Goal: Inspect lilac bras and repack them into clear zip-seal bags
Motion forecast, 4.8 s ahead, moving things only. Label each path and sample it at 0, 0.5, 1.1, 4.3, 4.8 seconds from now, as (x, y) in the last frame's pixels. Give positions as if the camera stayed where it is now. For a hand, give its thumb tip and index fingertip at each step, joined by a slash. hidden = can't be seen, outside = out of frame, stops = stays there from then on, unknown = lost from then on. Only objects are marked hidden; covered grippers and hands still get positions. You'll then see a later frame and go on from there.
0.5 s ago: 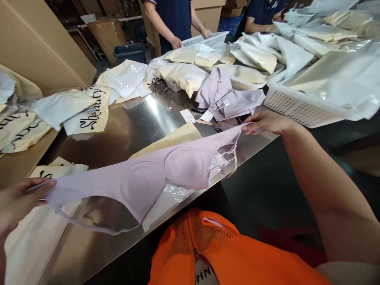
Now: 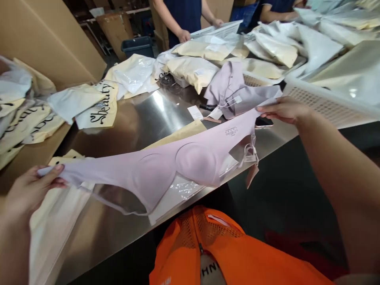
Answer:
lilac bra with tags: (175, 165) (174, 163) (194, 163) (218, 199) (200, 183)
clear and cream zip-seal bag: (181, 184) (181, 184) (181, 184) (196, 151) (198, 138)
left hand: (69, 167)/(60, 171) (56, 159)/(51, 172) (194, 143)/(188, 150) (181, 188)/(188, 175) (164, 168)/(169, 165)
right hand: (256, 110)/(258, 109) (251, 91)/(253, 91) (260, 98)/(251, 91) (217, 162)/(214, 161) (209, 150)/(207, 150)

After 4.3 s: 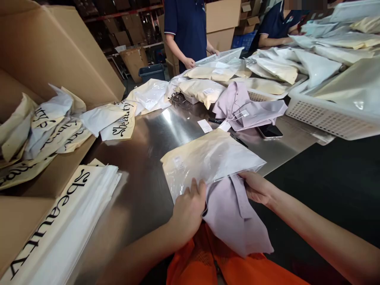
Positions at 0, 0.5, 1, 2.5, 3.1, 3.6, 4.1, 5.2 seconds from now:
lilac bra with tags: (233, 210) (213, 193) (216, 176) hidden hidden hidden hidden hidden
clear and cream zip-seal bag: (208, 161) (209, 149) (217, 155) (201, 160) (200, 162) (185, 181) (190, 179) (199, 188)
left hand: (194, 197)/(200, 185) (178, 177)/(181, 175) (202, 174)/(203, 178) (181, 200)/(178, 218) (198, 203)/(196, 218) unknown
right hand: (229, 172)/(226, 171) (220, 160)/(218, 161) (205, 146)/(201, 154) (222, 163)/(223, 161) (194, 202)/(205, 229) (238, 149)/(242, 161) (237, 159)/(238, 167) (244, 172)/(240, 165)

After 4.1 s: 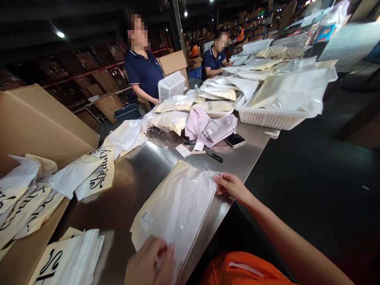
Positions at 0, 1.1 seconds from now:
clear and cream zip-seal bag: (175, 214) (185, 220)
left hand: (171, 243)/(166, 256) (216, 181)/(211, 175)
right hand: (212, 176)/(217, 182) (222, 186)/(219, 179)

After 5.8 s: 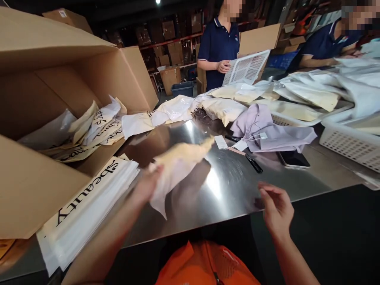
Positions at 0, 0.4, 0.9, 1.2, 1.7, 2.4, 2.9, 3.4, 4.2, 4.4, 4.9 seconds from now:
clear and cream zip-seal bag: (175, 168) (177, 177) (169, 182) (171, 182) (192, 179) (208, 176) (215, 183) (209, 183) (209, 178) (201, 178) (206, 171)
pale lilac-grey bra: hidden hidden hidden hidden hidden (220, 188) (203, 202) (203, 195) (212, 204) (207, 194) (208, 184)
left hand: (162, 166)/(168, 167) (144, 169)/(139, 164) (209, 197)/(210, 200) (210, 194)/(214, 207) (165, 199)/(169, 213) (196, 184)/(193, 189) (206, 168)/(199, 171) (196, 166)/(190, 170) (207, 192)/(203, 188) (193, 177)/(190, 177) (188, 166)/(186, 166)
right hand: (258, 189)/(259, 187) (223, 191)/(227, 178) (209, 176)/(213, 175) (213, 189)/(220, 194) (236, 178)/(241, 183) (237, 178)/(247, 168) (204, 187)/(196, 179) (213, 195)/(202, 184) (211, 184)/(206, 183) (209, 172)/(205, 175) (206, 158)/(198, 158)

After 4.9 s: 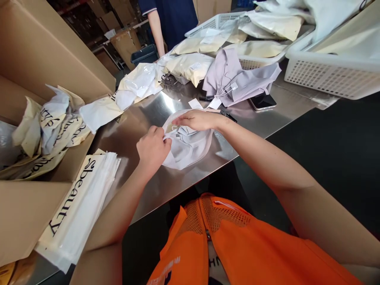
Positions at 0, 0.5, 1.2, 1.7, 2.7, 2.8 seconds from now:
clear and cream zip-seal bag: (187, 139) (182, 135) (175, 142) (177, 146) (188, 136) (189, 134)
pale lilac-grey bra: (188, 148) (179, 152) (186, 144) (220, 121) (191, 154) (189, 153)
left hand: (164, 138)/(163, 138) (156, 141)/(162, 140) (161, 137)/(168, 137) (210, 138)/(206, 120) unknown
right hand: (179, 124)/(173, 126) (183, 131)/(175, 130) (188, 114)/(192, 118) (233, 68)/(230, 72) (202, 144)/(192, 139) (201, 141)/(190, 135)

